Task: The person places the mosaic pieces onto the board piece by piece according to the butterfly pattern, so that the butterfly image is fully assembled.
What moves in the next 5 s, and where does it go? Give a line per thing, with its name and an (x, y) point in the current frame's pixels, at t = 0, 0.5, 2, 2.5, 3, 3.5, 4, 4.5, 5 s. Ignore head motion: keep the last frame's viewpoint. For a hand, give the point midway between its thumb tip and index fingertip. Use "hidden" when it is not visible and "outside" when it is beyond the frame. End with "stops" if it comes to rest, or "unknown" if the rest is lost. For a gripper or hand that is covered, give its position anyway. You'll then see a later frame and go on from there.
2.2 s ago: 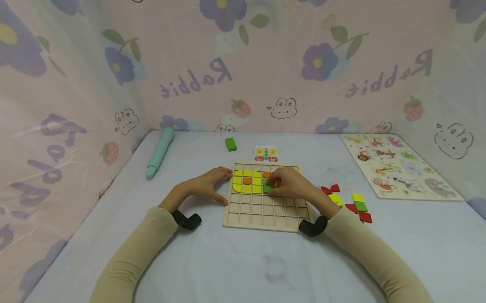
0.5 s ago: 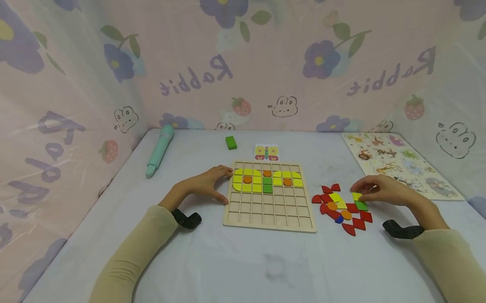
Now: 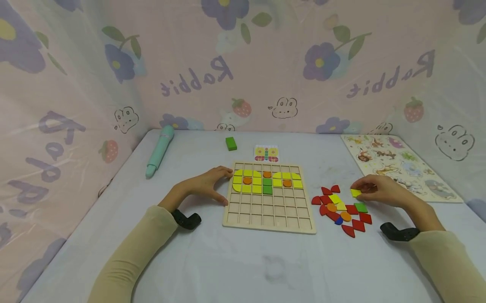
yellow square tile: (355, 193) (327, 176) (277, 190) stops
yellow square tile: (335, 199) (335, 199) (335, 199) (335, 199) (334, 196) (335, 190) (298, 184) (288, 191) (288, 191)
right hand: (359, 194) (329, 178) (280, 192) (319, 188) (335, 198) (336, 192) (300, 187) (290, 192) (293, 188)

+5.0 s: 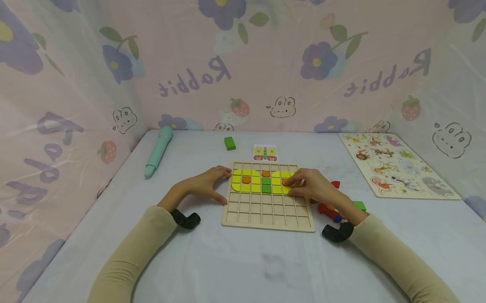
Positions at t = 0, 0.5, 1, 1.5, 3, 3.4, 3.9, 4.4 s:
yellow quarter-circle tile: (340, 205) (340, 205) (337, 197) (337, 192) (296, 190) stops
right hand: (291, 187) (334, 192) (339, 199) (340, 195) (300, 194) (301, 192) (302, 192) (325, 185)

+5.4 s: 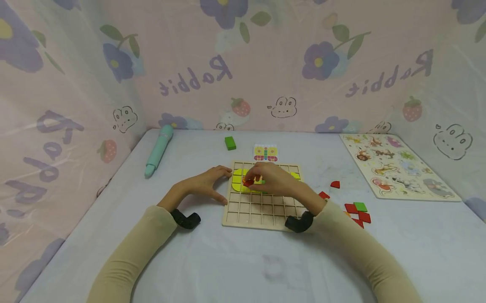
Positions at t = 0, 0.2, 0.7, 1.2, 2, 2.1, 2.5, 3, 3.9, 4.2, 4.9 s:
red quarter-circle tile: (248, 182) (236, 193) (235, 196) stops
red square tile: (323, 195) (323, 195) (323, 195) (323, 195) (323, 195) (323, 195) (323, 197) (305, 183) (246, 194) stops
right hand: (251, 187) (237, 195) (235, 200) (235, 199) (319, 192) (325, 194) (328, 197) (310, 186) (246, 195) (247, 198) (252, 193)

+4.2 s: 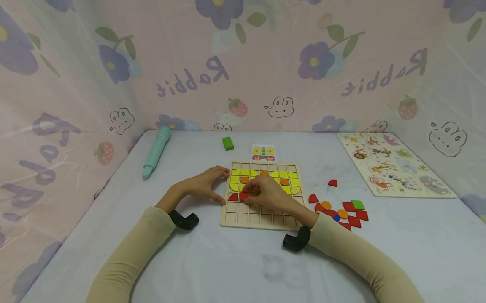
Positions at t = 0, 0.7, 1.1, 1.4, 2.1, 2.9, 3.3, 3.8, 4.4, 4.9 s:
red square tile: (349, 206) (349, 206) (349, 206) (349, 206) (341, 198) (260, 192) (254, 197) stops
right hand: (245, 198) (250, 193) (302, 180) (337, 193) (342, 201) (261, 194) (254, 198) (255, 199) (261, 192) (331, 189)

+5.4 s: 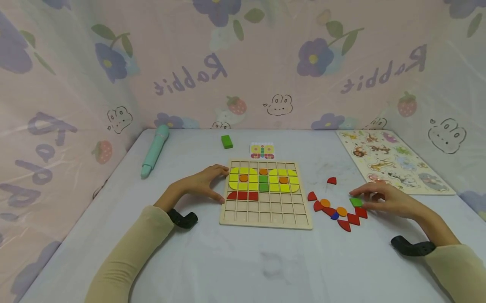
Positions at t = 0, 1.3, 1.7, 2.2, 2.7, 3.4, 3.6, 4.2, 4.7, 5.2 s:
green square tile: (356, 201) (265, 193) (264, 196) stops
red square tile: (361, 213) (361, 213) (361, 213) (361, 213) (361, 213) (361, 213) (362, 214) (344, 196) (285, 194) (275, 197)
right hand: (361, 202) (267, 195) (266, 198) (266, 197) (289, 182) (360, 205) (367, 212) (346, 200) (289, 196) (278, 198)

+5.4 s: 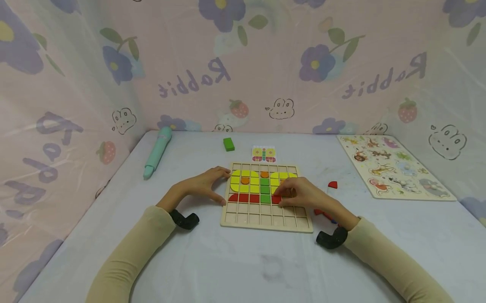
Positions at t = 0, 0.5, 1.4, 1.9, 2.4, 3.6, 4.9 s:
red square tile: hidden hidden (354, 223) (352, 216) (308, 188) (287, 200) (287, 200)
red quarter-circle tile: (333, 184) (333, 184) (333, 184) (333, 184) (333, 184) (333, 184) (316, 179)
right hand: (279, 201) (287, 196) (359, 221) (357, 217) (315, 191) (290, 201) (318, 184)

